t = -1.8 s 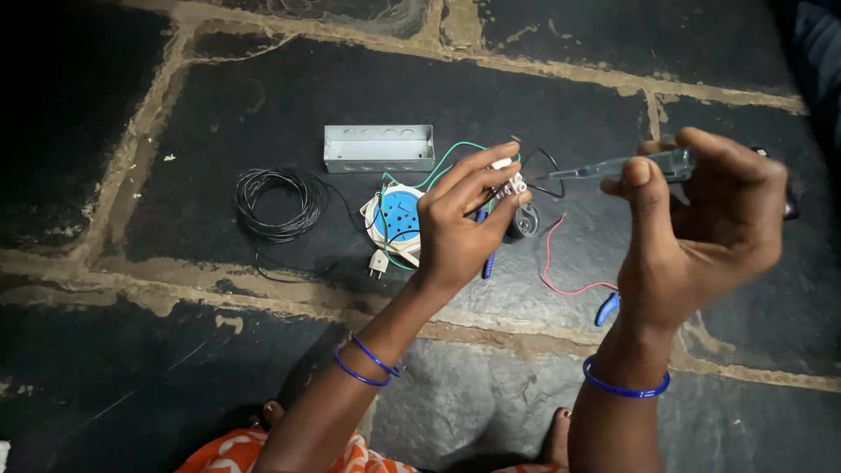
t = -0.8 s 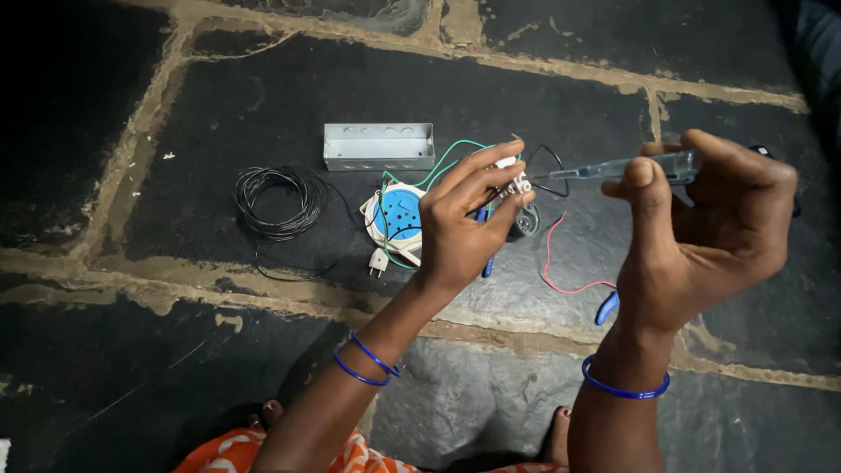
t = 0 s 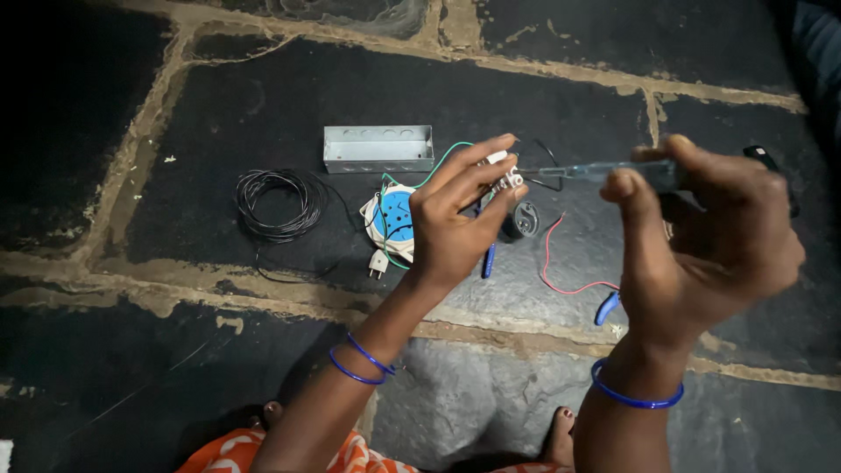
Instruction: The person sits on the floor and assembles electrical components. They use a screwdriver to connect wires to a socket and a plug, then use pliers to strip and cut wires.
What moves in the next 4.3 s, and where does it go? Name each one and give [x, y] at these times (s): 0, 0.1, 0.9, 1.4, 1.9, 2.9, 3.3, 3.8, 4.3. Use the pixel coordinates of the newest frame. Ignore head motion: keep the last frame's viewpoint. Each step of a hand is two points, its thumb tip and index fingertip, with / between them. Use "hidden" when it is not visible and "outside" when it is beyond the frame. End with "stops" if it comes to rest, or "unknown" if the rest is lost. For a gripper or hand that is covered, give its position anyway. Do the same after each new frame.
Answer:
clear blue tester screwdriver: [605, 172] [607, 173] [611, 179] [604, 169] [601, 173] [616, 186] [605, 194] [588, 194] [581, 184]
short black wire: [553, 160] [554, 159] [556, 156] [556, 160] [549, 163] [553, 153] [555, 154] [550, 159] [535, 164]
right hand: [637, 163]/[671, 155] [644, 160]/[683, 159] [648, 176]/[685, 168] [634, 160]/[671, 151] [622, 167]/[658, 152] [656, 177]/[694, 177] [638, 186]/[678, 186] [600, 187]/[636, 174] [594, 181]/[610, 158]

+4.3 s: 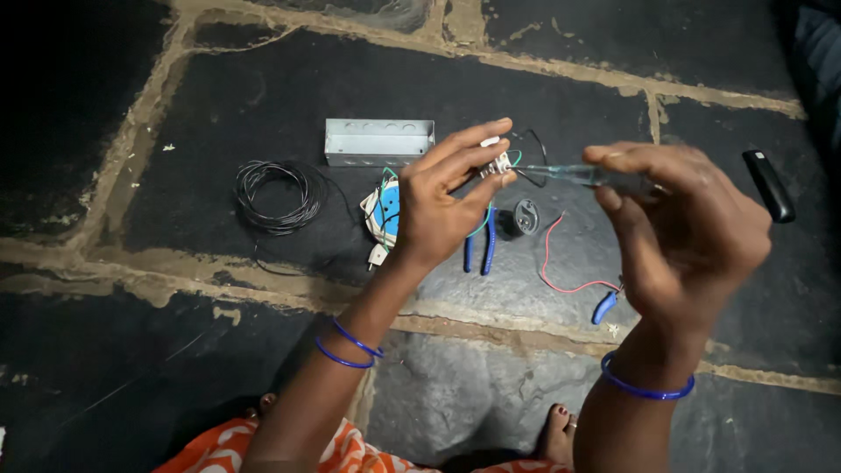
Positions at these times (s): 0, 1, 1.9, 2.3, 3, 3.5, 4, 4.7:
clear blue tester screwdriver: [586, 175] [518, 195] hidden hidden hidden hidden hidden hidden
small white switch: [497, 158] [272, 244] [275, 258] [247, 258] stops
green wire: [388, 176] [388, 176] [388, 176] [388, 176] [388, 176] [384, 170] [389, 173] [360, 201]
short black wire: [543, 152] hidden [266, 269] [200, 289] stops
coil of black wire: [277, 197] [277, 197] [277, 197] [274, 193] [276, 193] [270, 195] [265, 196] [262, 204]
left hand: [507, 176]/[509, 145] [340, 210]/[326, 195] [314, 234]/[314, 225] [393, 218]/[389, 211] [385, 205]/[386, 207] [377, 201]/[378, 207] [362, 203]/[363, 211] [402, 172]/[401, 187]
right hand: [598, 172]/[615, 149] [581, 135]/[566, 127] [399, 259]/[393, 241] [387, 269]/[394, 241] [404, 262]/[417, 251] [407, 224]/[412, 218] [465, 160]/[467, 166] [403, 188]/[414, 193]

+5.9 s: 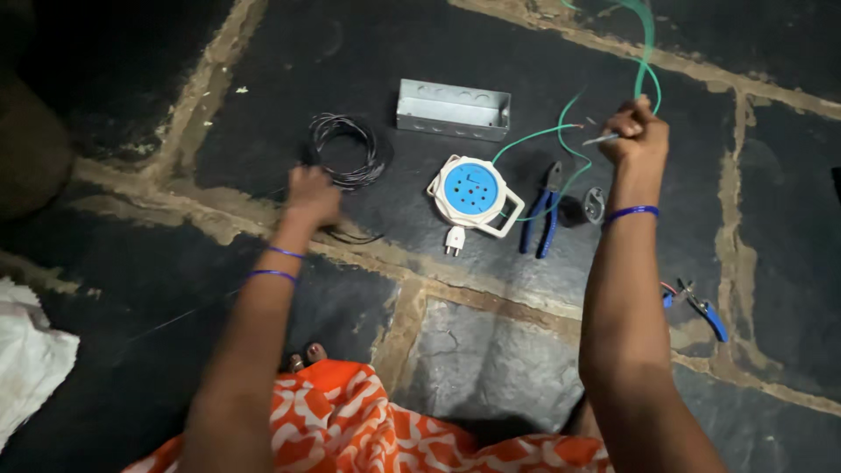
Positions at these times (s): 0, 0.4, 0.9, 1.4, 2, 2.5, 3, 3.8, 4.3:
clear blue tester screwdriver: [605, 138] [570, 186] [525, 235] [552, 251] [600, 280] stops
green wire: [645, 72] [599, 79] [531, 121] [509, 97] [564, 116] [574, 146] [499, 81] [548, 126] [559, 99]
blue-handled wire stripper: [689, 298] [689, 298] [689, 298] [689, 298] [689, 298] [689, 298] [676, 294] [747, 208] [581, 150]
left hand: [341, 227]/[333, 204] [333, 108]/[339, 92] [472, 50]/[496, 66] [509, 67]/[524, 79] [554, 120]/[560, 131] [563, 137]/[572, 145] [396, 6]/[397, 24] [528, 135]/[535, 142] [554, 107]/[563, 108]
right hand: [640, 97]/[644, 99] [614, 127]/[611, 131] [554, 176]/[547, 186] [527, 212]/[531, 223] [627, 127]/[610, 119] [645, 134]/[639, 120] [652, 304]/[707, 311] [753, 218]/[729, 207] [556, 183]/[589, 124]

